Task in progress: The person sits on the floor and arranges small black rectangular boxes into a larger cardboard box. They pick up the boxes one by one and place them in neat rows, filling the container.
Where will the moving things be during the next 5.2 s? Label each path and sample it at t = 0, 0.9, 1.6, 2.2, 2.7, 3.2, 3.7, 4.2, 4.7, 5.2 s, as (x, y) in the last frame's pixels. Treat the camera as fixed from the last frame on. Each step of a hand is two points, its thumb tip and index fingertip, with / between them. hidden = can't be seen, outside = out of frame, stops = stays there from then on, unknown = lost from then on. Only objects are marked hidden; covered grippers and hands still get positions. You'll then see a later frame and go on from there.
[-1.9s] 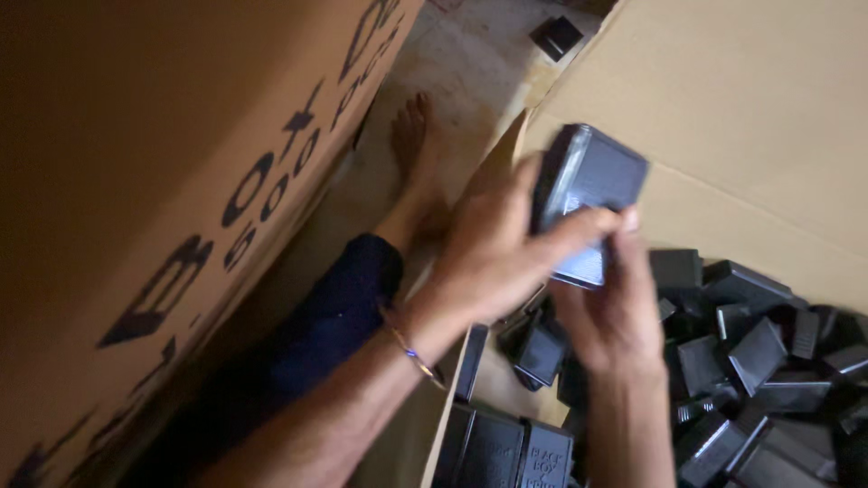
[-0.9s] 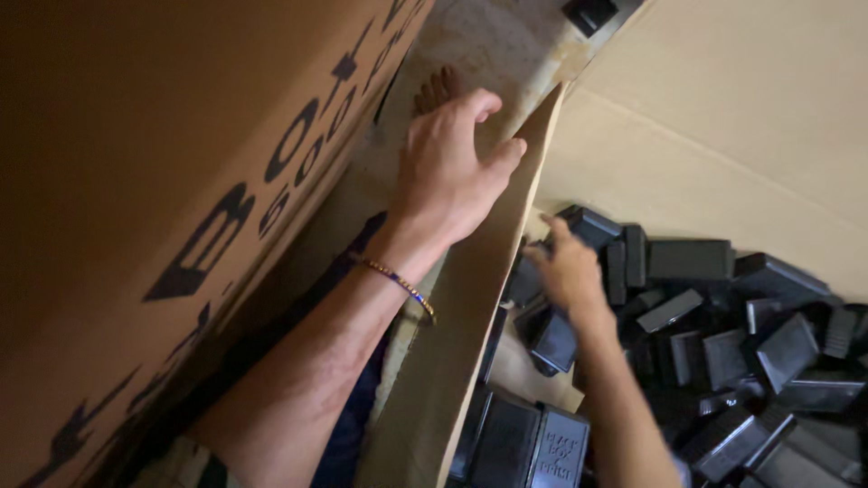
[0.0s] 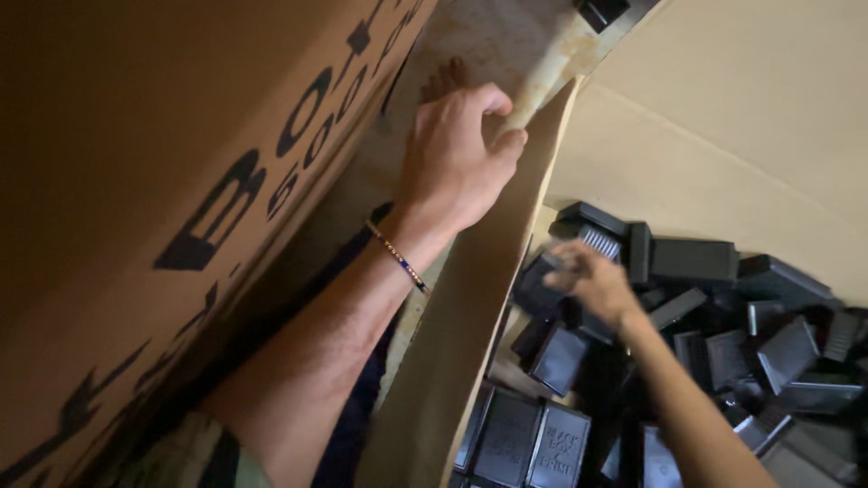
black plastic box: (594, 247) (538, 249) hidden hidden hidden hidden hidden hidden hidden hidden
black plastic box: hidden hidden (563, 301) (557, 282) (524, 343) hidden hidden hidden hidden hidden
black plastic box: (559, 358) (559, 358) (559, 358) (559, 358) (555, 285) (553, 245) (527, 257) hidden hidden hidden
black plastic box: hidden hidden hidden hidden hidden (546, 353) (536, 340) (566, 169) (545, 193) (545, 193)
black plastic box: hidden hidden hidden hidden hidden hidden (576, 305) (576, 305) (576, 292) (514, 302)
left hand: (516, 136)/(505, 116) (497, 119)/(485, 97) (491, 103)/(479, 82) (487, 101)/(480, 84) (485, 95)/(479, 78) (489, 94)/(480, 79) (484, 96)/(476, 80) (476, 97)/(471, 85) (471, 95)/(466, 84) (472, 91)/(467, 77)
right hand: (552, 279)/(558, 251) (535, 208)/(554, 201) (547, 216)/(562, 208) (570, 286)/(585, 287) (518, 330)/(527, 318) (539, 258)/(570, 224) (536, 359)/(541, 304) (554, 175)/(598, 148) (567, 311)/(581, 271) (509, 302)/(542, 272)

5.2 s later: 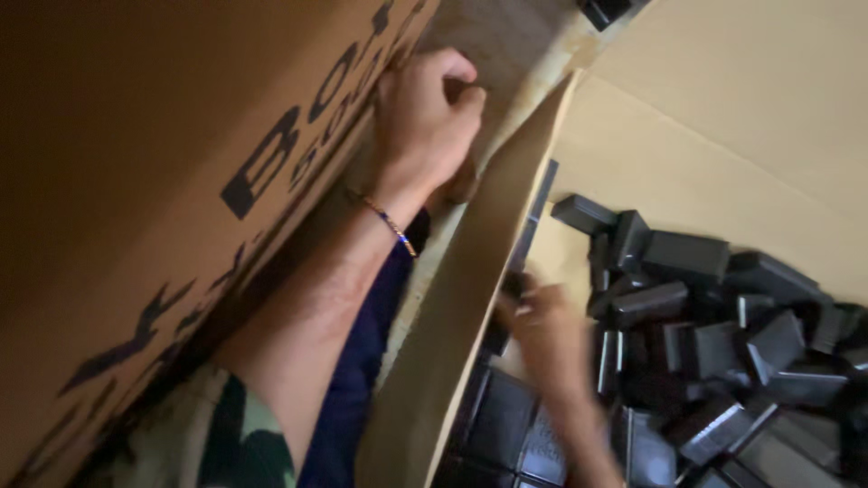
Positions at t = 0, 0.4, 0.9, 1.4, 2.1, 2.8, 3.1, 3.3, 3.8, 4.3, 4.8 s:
black plastic box: (513, 293) (501, 315) (501, 315) hidden hidden hidden hidden hidden hidden hidden hidden
black plastic box: (650, 302) (637, 294) (600, 249) (495, 339) stops
black plastic box: (628, 241) (628, 241) (626, 242) (624, 242) (540, 177) (547, 174) hidden hidden hidden hidden hidden
black plastic box: hidden hidden hidden hidden (631, 238) (637, 166) (561, 161) stops
black plastic box: (583, 214) (583, 214) (583, 214) (583, 214) (583, 214) (583, 214) (583, 214) (561, 225) (554, 217) (535, 239) (531, 238)
left hand: (477, 88)/(472, 74) (476, 90)/(467, 78) (475, 94)/(469, 83) (474, 96)/(466, 86) (475, 95)/(468, 82) (474, 96)/(467, 82) (471, 98)/(463, 86) (475, 97)/(470, 86) (475, 95)/(469, 81) (467, 102)/(466, 86) (519, 126)/(514, 97)
right hand: (507, 294)/(540, 266) (614, 316)/(621, 268) (613, 246)/(632, 217) (593, 269)/(639, 224) (543, 171)/(556, 185) (647, 181)/(659, 181) (580, 186)/(587, 193) (559, 244)/(574, 206) (542, 237)/(589, 220) (512, 260)/(548, 204) (571, 291)/(598, 252)

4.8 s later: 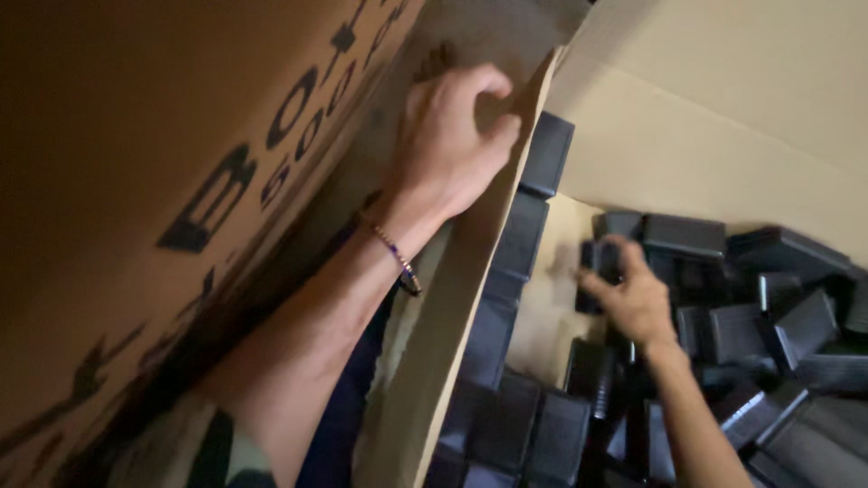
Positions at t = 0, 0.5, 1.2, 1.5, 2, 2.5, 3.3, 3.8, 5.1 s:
black plastic box: (598, 271) (498, 324) stops
black plastic box: hidden hidden (648, 433) (582, 346) (532, 352) (532, 352) hidden hidden hidden
black plastic box: hidden hidden hidden hidden hidden (622, 305) (534, 328) (512, 330) hidden
black plastic box: hidden hidden hidden hidden hidden hidden (674, 314) (674, 314) (554, 264)
left hand: (508, 121)/(501, 93) (558, 211)/(563, 176) (557, 180)/(561, 153) (558, 156)/(568, 130) (540, 131)/(554, 116) (569, 144)/(578, 129) (547, 128)/(554, 126) (545, 122)/(553, 116) (521, 120)/(524, 118)
right hand: (577, 282)/(604, 242) (516, 347)/(543, 334) (572, 353)/(582, 329) (557, 317)/(560, 297) (611, 351)/(596, 307) (617, 293)/(648, 270) (525, 306)/(544, 283) (511, 296)/(514, 267) (531, 254)/(547, 225)

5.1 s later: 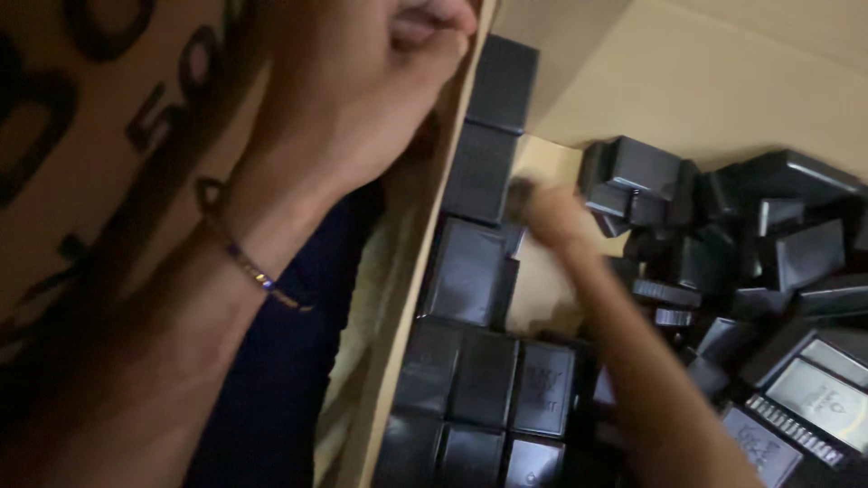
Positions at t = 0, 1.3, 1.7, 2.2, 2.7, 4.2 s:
black plastic box: (644, 168) (602, 165) (532, 125) (532, 137) (530, 132) hidden
black plastic box: hidden hidden (608, 184) (608, 184) (602, 181) (534, 140)
left hand: (459, 30)/(463, 29) (439, 30)/(450, 24) (437, 44)/(450, 38) (444, 50)/(454, 44) (419, 61)/(433, 52) (424, 42)/(439, 36)
right hand: (518, 206)/(533, 174) (590, 185)/(635, 152) (535, 146)/(561, 128) (516, 146)/(525, 163) (579, 202)/(612, 164) (638, 241)/(662, 207)

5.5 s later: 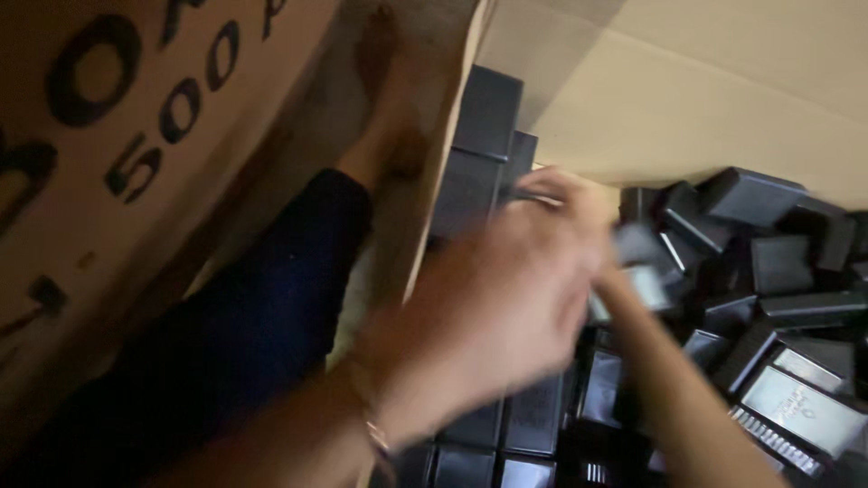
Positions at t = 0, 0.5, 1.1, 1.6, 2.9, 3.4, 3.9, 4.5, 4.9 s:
black plastic box: (529, 201) (504, 235) (504, 235) (504, 235) (504, 235) hidden hidden hidden hidden
black plastic box: hidden (540, 303) (569, 180) (525, 167) hidden hidden hidden hidden hidden
black plastic box: hidden hidden hidden (630, 212) (530, 146) stops
black plastic box: hidden hidden hidden hidden (589, 207) (517, 210) (517, 210) (513, 226) (508, 226)
black plastic box: hidden hidden hidden hidden (626, 218) (600, 221) (545, 274) (521, 282) (500, 290)
black plastic box: hidden hidden hidden hidden hidden hidden (645, 291) (645, 291) (624, 280)
left hand: (553, 282)/(557, 288) (485, 362)/(475, 349) (494, 357)/(481, 355) (502, 365)/(486, 363) (498, 352)/(485, 358) (505, 354)/(493, 366) (501, 332)/(497, 328) (535, 357)/(529, 347) (503, 385)/(506, 359)
right hand: (530, 211)/(531, 186) (536, 283)/(555, 250) (557, 175)/(607, 166) (623, 211)/(665, 190) (564, 223)/(603, 218) (590, 236)/(601, 195) (538, 296)/(576, 275) (509, 224)/(523, 188) (624, 295)/(603, 247)

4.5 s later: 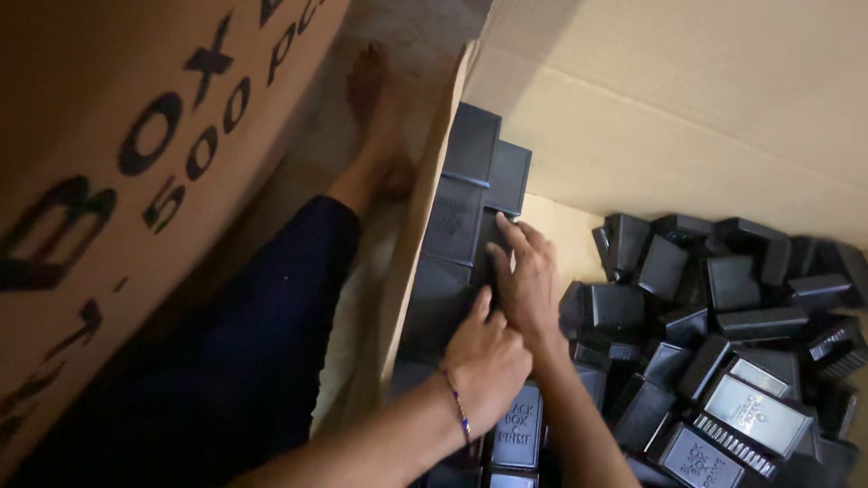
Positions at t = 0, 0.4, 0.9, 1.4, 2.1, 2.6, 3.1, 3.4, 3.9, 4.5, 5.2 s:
black plastic box: (501, 299) (481, 306) stops
black plastic box: (614, 305) (597, 296) (529, 259) (518, 217) (518, 217) hidden hidden hidden hidden hidden hidden
black plastic box: hidden hidden hidden (589, 283) (556, 219) (523, 214) hidden hidden hidden hidden hidden
black plastic box: (624, 244) (624, 244) (624, 244) (624, 244) (624, 244) (613, 234) (528, 202) (533, 206) hidden hidden hidden
black plastic box: hidden (568, 311) (568, 311) (568, 311) (568, 311) (568, 311) (568, 311) (551, 304) (544, 206) hidden hidden
black plastic box: hidden hidden hidden hidden hidden hidden (632, 272) (632, 272) (596, 238) (550, 194) (545, 197)
left hand: (514, 370)/(509, 362) (485, 399)/(487, 373) (471, 401)/(472, 375) (482, 407)/(476, 382) (480, 411)/(474, 388) (487, 413)/(481, 387) (486, 406)/(478, 385) (493, 407)/(488, 383) (489, 407)/(485, 382) (484, 404)/(479, 380) (493, 401)/(484, 380)
right hand: (489, 245)/(502, 211) (597, 311)/(577, 265) (547, 260)/(554, 239) (551, 267)/(586, 250) (539, 217)/(581, 205) (590, 248)/(615, 207) (545, 203)/(561, 195) (545, 323)/(572, 265) (564, 208)/(591, 187) (546, 185)/(574, 164) (584, 283)/(626, 239)

